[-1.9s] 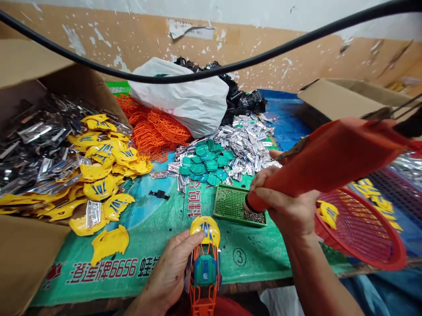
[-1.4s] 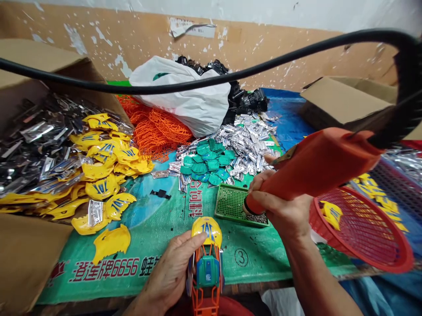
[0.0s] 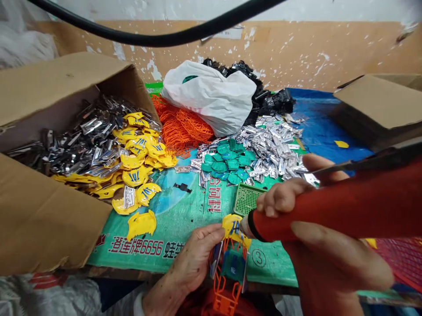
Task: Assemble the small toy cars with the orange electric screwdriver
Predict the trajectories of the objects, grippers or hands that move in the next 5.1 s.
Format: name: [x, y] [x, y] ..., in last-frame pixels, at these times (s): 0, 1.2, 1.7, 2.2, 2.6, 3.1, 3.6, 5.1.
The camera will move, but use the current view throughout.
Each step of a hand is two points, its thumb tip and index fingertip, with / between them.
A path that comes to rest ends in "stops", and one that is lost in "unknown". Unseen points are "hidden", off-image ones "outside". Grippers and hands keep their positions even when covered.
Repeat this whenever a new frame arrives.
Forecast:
toy car body with yellow hood: [230, 262] [227, 260] [228, 261] [220, 252] [217, 256] outside outside hidden
left hand: [230, 229]/[240, 229] [230, 228]/[235, 228] [229, 227]/[235, 228] [220, 225]/[219, 222] [218, 233]/[221, 227] outside outside [186, 184]/[189, 186]
right hand: [301, 221]/[316, 165] [245, 220]/[262, 185] [236, 219]/[248, 207] [284, 166]/[288, 167] [243, 218]/[253, 181] unknown

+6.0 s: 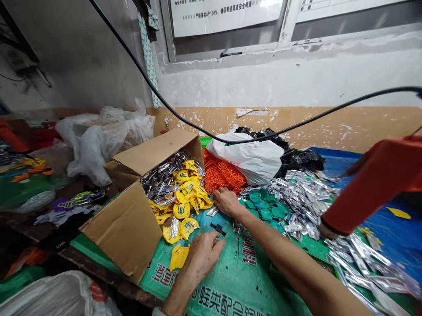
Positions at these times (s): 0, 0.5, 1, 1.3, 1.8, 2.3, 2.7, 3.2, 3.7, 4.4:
orange plastic car frame: hidden hidden [238, 240] [229, 243] [220, 244] [236, 255] [240, 253] stops
teal plastic car roof: hidden hidden hidden [241, 211] [238, 225] [244, 253] [260, 256] [251, 256] stops
left hand: [222, 240]/[223, 240] [228, 250]/[230, 252] [234, 235]/[236, 225] [232, 238]/[230, 230] [223, 237]/[220, 233] [242, 248]/[241, 243] [241, 245]/[243, 245] [237, 242]/[239, 245] [243, 247]/[243, 243] [247, 250]/[245, 245]
right hand: [214, 202]/[214, 195] [210, 195]/[211, 188] [241, 217]/[237, 214] [239, 213]/[239, 208] [241, 224]/[234, 223] [242, 257]/[237, 246] [253, 263]/[253, 245] [248, 263]/[246, 247] stops

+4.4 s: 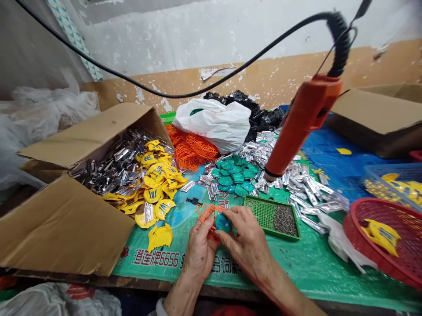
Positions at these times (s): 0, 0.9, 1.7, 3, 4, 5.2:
orange electric screwdriver: [300, 125] [300, 125] [300, 125] [295, 161] [301, 159] [293, 161]
orange plastic car frame: [214, 219] [215, 223] [225, 238] [236, 240] stops
teal plastic car roof: [222, 222] [223, 228] [227, 235] [236, 236] stops
left hand: [216, 216]/[215, 211] [216, 222]/[217, 216] [231, 233]/[226, 218] [238, 233]/[237, 222] stops
right hand: [220, 228]/[218, 213] [219, 231]/[220, 217] [307, 180]/[359, 149] [260, 176]/[266, 175] [263, 176]/[269, 170] [258, 178]/[265, 160]

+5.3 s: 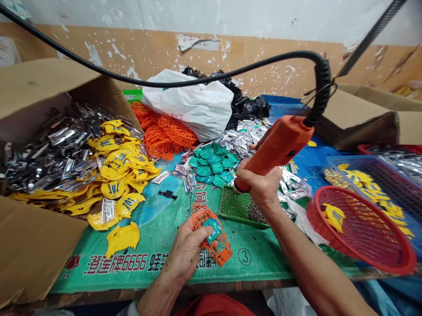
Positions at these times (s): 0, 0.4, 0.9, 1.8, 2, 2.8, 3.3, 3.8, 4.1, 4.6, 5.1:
orange electric screwdriver: [273, 151] [313, 143] [284, 194] [269, 204] [271, 206] [319, 160] [287, 153] stops
left hand: [216, 227]/[214, 214] [215, 227]/[213, 214] [215, 230]/[213, 218] [216, 232]/[215, 219] [215, 232]/[215, 222] [214, 235]/[214, 221] [217, 235]/[218, 227] [217, 233]/[218, 226] [216, 231]/[216, 225] [214, 228]/[212, 221] [213, 228]/[210, 221]
right hand: [237, 169]/[243, 152] [255, 170]/[266, 147] [234, 210]/[257, 158] [224, 218]/[244, 170] [224, 220]/[241, 178] [249, 187]/[272, 146] [245, 170]/[251, 169] stops

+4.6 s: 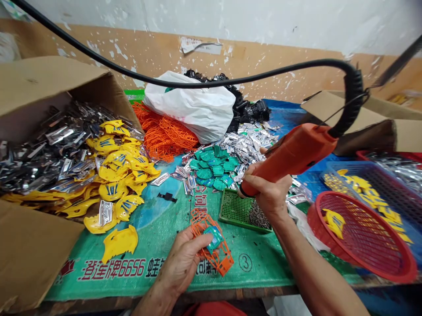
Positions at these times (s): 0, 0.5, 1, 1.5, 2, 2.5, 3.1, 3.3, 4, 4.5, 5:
orange electric screwdriver: [289, 157] [289, 157] [284, 158] [322, 159] [304, 199] [298, 199] [305, 205] [307, 208] [305, 155] [286, 155] [284, 156]
orange plastic car frame: [213, 244] [213, 243] [211, 240] [208, 238] [209, 242] [208, 239] [206, 240] [205, 239] [212, 236] [215, 239] [215, 239]
left hand: [215, 233]/[213, 225] [215, 233]/[211, 226] [213, 232]/[209, 224] [209, 228]/[206, 218] [209, 229]/[209, 222] [209, 229]/[208, 218] [210, 232]/[208, 222] [209, 231]/[208, 221] [212, 232]/[211, 220] stops
right hand: [245, 174]/[251, 172] [246, 173]/[253, 171] [244, 173]/[250, 171] [266, 179]/[278, 160] [247, 220]/[269, 165] [243, 223]/[260, 171] [242, 229]/[255, 182] [239, 234]/[252, 188] [254, 173]/[261, 174] [244, 174]/[248, 174] [242, 174]/[247, 172]

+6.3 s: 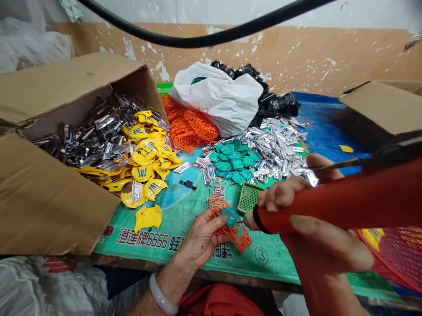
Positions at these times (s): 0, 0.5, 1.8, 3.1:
orange electric screwdriver: [343, 197] [329, 193] hidden [370, 127]
orange plastic car frame: [230, 225] [230, 225] [226, 229] [207, 233]
teal plastic car roof: [230, 217] [230, 216] [226, 220] [208, 224]
left hand: [229, 216]/[230, 210] [231, 216]/[234, 210] [230, 217]/[230, 212] [206, 224]/[209, 213]
right hand: [296, 214]/[319, 159] [276, 216]/[294, 164] [267, 227]/[278, 180] [257, 183]/[280, 156]

